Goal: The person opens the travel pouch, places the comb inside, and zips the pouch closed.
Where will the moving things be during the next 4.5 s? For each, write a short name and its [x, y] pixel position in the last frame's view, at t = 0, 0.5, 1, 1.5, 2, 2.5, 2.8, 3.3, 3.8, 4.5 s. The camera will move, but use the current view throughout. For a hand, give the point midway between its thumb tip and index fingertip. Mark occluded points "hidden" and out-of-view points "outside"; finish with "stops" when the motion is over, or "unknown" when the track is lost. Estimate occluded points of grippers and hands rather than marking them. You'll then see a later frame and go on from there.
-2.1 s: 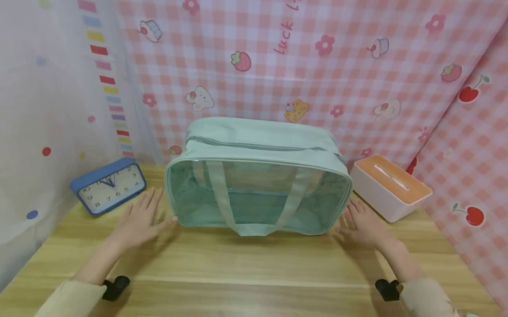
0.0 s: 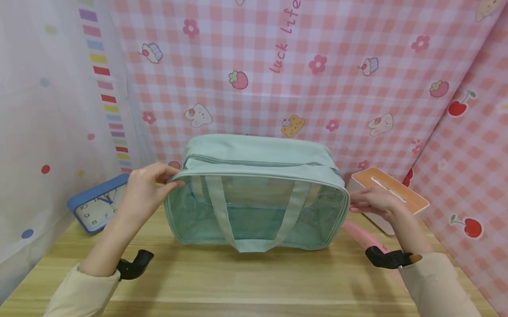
right hand: [339, 196] [344, 189] [347, 180] [350, 173] [347, 163] [341, 158] [335, 155] [325, 152] [317, 151] [298, 147]

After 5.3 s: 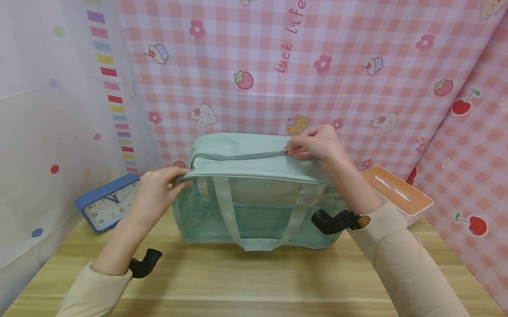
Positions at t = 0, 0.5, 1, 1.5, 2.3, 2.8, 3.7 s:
left hand: [194, 179] [195, 179] [194, 179] [194, 179] [193, 179] [193, 179] [212, 170]
right hand: [285, 144] [274, 143] [256, 145] [238, 147] [204, 150] [193, 150] [355, 173]

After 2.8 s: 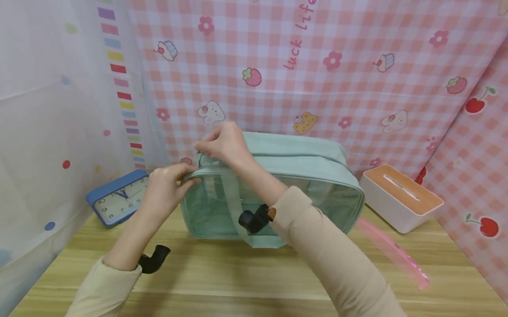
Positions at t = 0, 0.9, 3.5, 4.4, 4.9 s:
pink plastic comb: [394, 251] [394, 251] [385, 146] [293, 161] [279, 172]
left hand: [201, 176] [220, 168] [254, 159] [254, 159] unknown
right hand: [202, 147] [363, 172] [401, 155] [312, 155] [295, 160]

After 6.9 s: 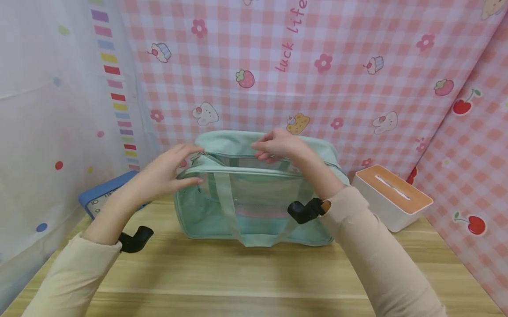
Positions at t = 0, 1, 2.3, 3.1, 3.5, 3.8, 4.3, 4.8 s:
left hand: [206, 166] [193, 176] stops
right hand: [252, 146] [206, 149] [217, 148] [241, 142] [246, 144] [251, 144] [266, 141] [280, 140]

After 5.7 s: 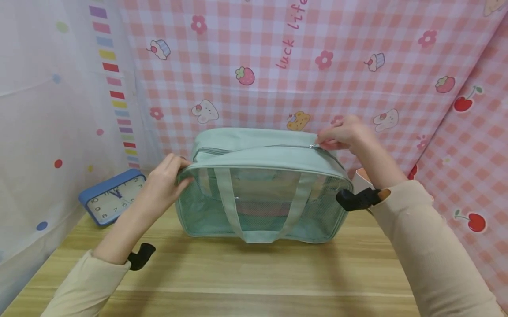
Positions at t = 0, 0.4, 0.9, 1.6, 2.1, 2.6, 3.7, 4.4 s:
right hand: [311, 140] [323, 141] [327, 146] [338, 155] [340, 157] [348, 164] [345, 171] [348, 175]

